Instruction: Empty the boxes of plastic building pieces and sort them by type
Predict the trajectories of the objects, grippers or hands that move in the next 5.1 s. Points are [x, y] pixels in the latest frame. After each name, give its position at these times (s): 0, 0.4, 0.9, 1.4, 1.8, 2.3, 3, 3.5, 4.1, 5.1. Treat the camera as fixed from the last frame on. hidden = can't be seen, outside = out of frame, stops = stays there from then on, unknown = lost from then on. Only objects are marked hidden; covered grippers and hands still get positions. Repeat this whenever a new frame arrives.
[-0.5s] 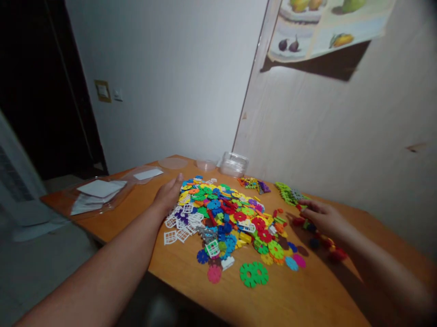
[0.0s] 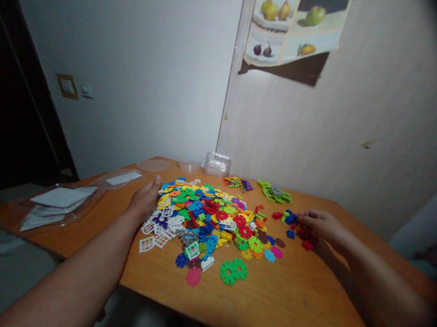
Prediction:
small red building piece: [287, 214] [295, 223] hidden hidden hidden hidden hidden hidden hidden hidden
small orange building piece: hidden hidden hidden [258, 220] [277, 209] [298, 213] hidden hidden hidden hidden

